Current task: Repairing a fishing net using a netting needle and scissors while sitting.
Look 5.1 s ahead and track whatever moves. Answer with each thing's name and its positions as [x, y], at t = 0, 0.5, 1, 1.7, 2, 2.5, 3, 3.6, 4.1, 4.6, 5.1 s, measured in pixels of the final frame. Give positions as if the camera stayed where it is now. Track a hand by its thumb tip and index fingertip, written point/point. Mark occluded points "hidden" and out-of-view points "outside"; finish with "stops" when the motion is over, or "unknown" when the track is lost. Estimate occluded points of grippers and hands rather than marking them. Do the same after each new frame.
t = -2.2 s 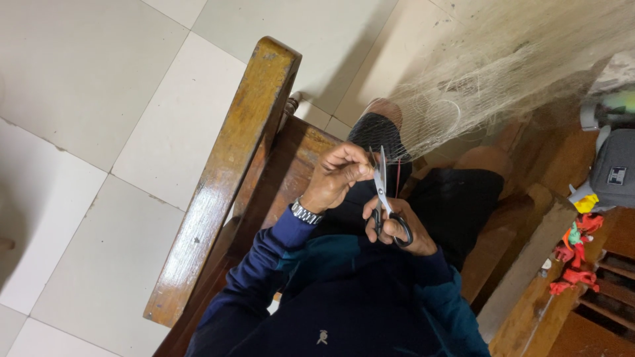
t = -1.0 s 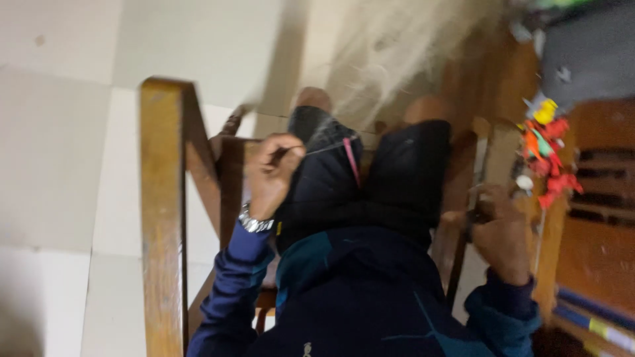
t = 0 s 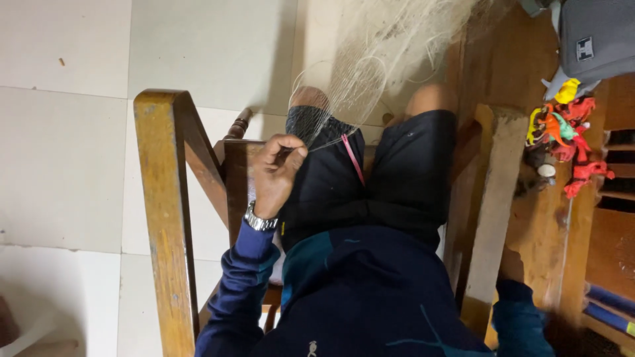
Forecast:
pink netting needle: [353, 159] [353, 159] [362, 152] [505, 271] [542, 277] [582, 334] [297, 271] [241, 247] [250, 267] [224, 291] [210, 319]
translucent fishing net: [382, 52] [383, 53] [391, 39] [395, 30] [400, 41] [404, 50] [408, 46] [393, 59] [376, 54] [374, 50] [370, 50]
left hand: [304, 150]/[301, 147] [308, 145]/[304, 142] [306, 144]/[302, 141] [316, 138]/[313, 134] [322, 152]/[319, 147] [358, 170]/[360, 160] [368, 179]/[364, 168] [357, 183]/[356, 172] [364, 183]/[361, 172] [347, 194]/[333, 189] [334, 177]/[317, 169]
right hand: [482, 240]/[491, 246] [465, 200]/[466, 180] [363, 158]/[364, 157] [543, 304]/[502, 265] [616, 287]/[600, 258] [588, 347]/[522, 317] [303, 276]/[292, 265] [246, 249]/[233, 244] [262, 267]/[247, 262] [242, 292]/[226, 285] [234, 314]/[218, 309]

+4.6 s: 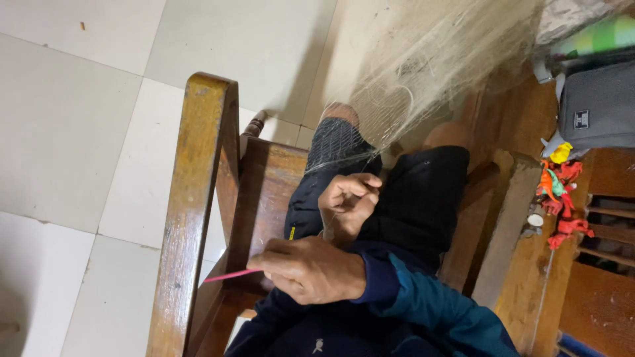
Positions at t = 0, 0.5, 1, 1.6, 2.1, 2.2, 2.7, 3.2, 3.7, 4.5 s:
pink netting needle: [252, 271] [241, 294] [238, 295] [269, 286] [312, 276] [336, 275] [415, 165] [281, 275] [441, 167] [404, 172]
translucent fishing net: [427, 69] [431, 67] [438, 67] [442, 81] [434, 88] [429, 90] [425, 84] [427, 84] stops
left hand: [374, 198]/[363, 191] [370, 178]/[360, 166] [375, 175]/[364, 162] [399, 211]/[394, 203] [412, 216]/[412, 208] [406, 209]/[406, 203] [376, 185]/[379, 185] [382, 214]/[383, 202] [414, 215]/[414, 211] [408, 218]/[408, 213]
right hand: [269, 274]/[254, 265] [263, 293]/[250, 285] [262, 292]/[247, 287] [294, 281]/[277, 276] [339, 283]/[319, 263] [367, 277]/[349, 265] [423, 175]/[415, 157] [325, 266]/[287, 268] [461, 179]/[456, 172] [419, 180]/[407, 172]

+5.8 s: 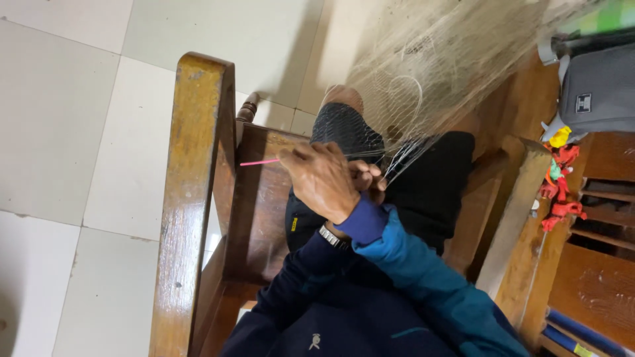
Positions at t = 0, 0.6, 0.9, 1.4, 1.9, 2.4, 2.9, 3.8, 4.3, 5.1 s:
pink netting needle: [278, 161] [265, 180] [259, 188] [252, 192] [245, 190] [244, 196] [417, 149] [388, 160] [394, 146] [279, 271]
translucent fishing net: [437, 67] [432, 64] [433, 65] [433, 65] [435, 66] [436, 63] [424, 55] [430, 56] [436, 57] [439, 63]
left hand: [364, 176]/[365, 168] [364, 172]/[365, 166] [364, 168]/[363, 160] [376, 164]/[378, 156] [378, 165]/[381, 164] [376, 166]/[380, 166] [372, 166]/[373, 170] [380, 167]/[383, 168] [395, 165]/[396, 164] [384, 187]/[385, 186]
right hand: [297, 169]/[284, 155] [286, 186]/[268, 171] [279, 191]/[261, 177] [274, 196]/[257, 187] [266, 191]/[249, 180] [264, 199]/[248, 189] [432, 158]/[423, 147] [405, 181]/[397, 155] [399, 151]/[400, 142] [297, 268]/[284, 261]

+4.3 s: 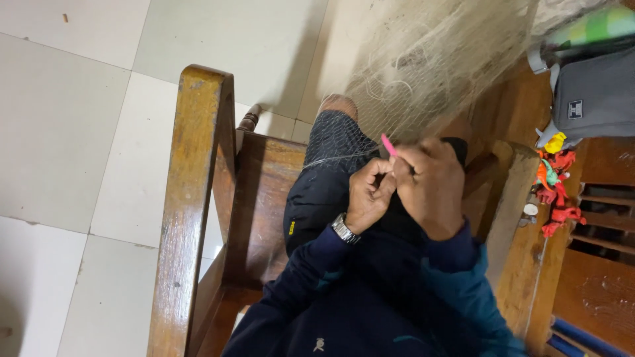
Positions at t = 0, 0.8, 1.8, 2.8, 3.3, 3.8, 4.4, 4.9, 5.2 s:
pink netting needle: [393, 153] [283, 272] [431, 180] [301, 272] [292, 280] [268, 290] [419, 153] [419, 165] [406, 173]
translucent fishing net: [432, 69] [434, 75] [424, 77] [428, 74] [423, 67] [431, 59] [420, 72] [426, 81] [427, 85]
left hand: [395, 172]/[396, 171] [384, 193]/[386, 192] [373, 171]/[384, 186] [368, 171]/[385, 181] [375, 186]/[374, 175] [359, 175]/[345, 177] [402, 192]/[403, 187] [419, 208]/[418, 200] [413, 208]/[413, 203]
right hand: [398, 158]/[398, 149] [300, 269]/[288, 262] [452, 189]/[442, 177] [314, 268]/[311, 262] [310, 279]/[300, 270] [282, 287]/[278, 279] [442, 167]/[431, 153] [435, 166]/[439, 166] [418, 172]/[422, 171]

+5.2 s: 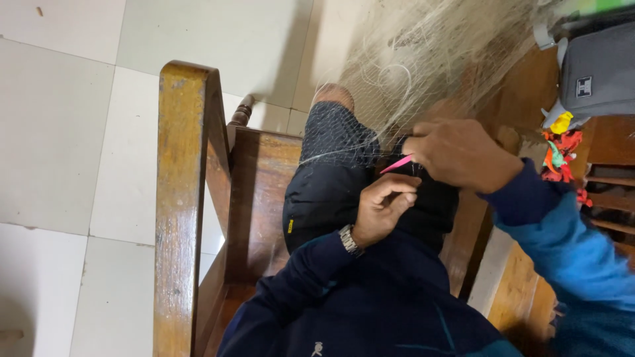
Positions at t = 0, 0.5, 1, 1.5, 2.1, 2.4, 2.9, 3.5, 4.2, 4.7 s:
pink netting needle: [407, 160] [397, 168] [376, 168] [306, 152] [295, 183] [288, 186] [284, 174] [352, 150] [411, 176] [404, 170]
left hand: [415, 196]/[415, 191] [424, 214]/[423, 208] [404, 197]/[407, 195] [384, 166]/[385, 162] [378, 167]/[377, 161] [378, 167]/[378, 157] [387, 168]/[390, 161] [387, 169]/[390, 173] [379, 166]/[384, 167] [380, 161]/[385, 160]
right hand: [419, 158]/[424, 156] [419, 177]/[407, 165] [385, 181]/[394, 169] [324, 160]/[319, 154] [315, 189]/[311, 186] [309, 192]/[302, 186] [303, 180]/[296, 173] [373, 170]/[364, 150] [426, 186]/[421, 174] [416, 177]/[412, 168]

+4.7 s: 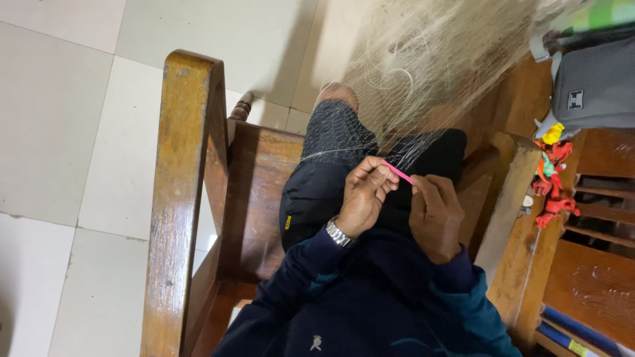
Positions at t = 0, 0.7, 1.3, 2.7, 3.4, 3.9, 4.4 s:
pink netting needle: [407, 178] [388, 155] [388, 147] [311, 223] [332, 220] [396, 199] [398, 196]
left hand: [383, 169]/[388, 167] [386, 162]/[390, 163] [388, 168]/[396, 165] [391, 191]/[389, 181] [386, 178]/[387, 175] [380, 166]/[386, 175] [378, 160]/[385, 170]
right hand: [418, 185]/[415, 177] [401, 170]/[398, 155] [387, 152]/[395, 155] [311, 229]/[310, 220] [331, 227]/[317, 216] [399, 206]/[395, 196] [395, 205]/[396, 187]

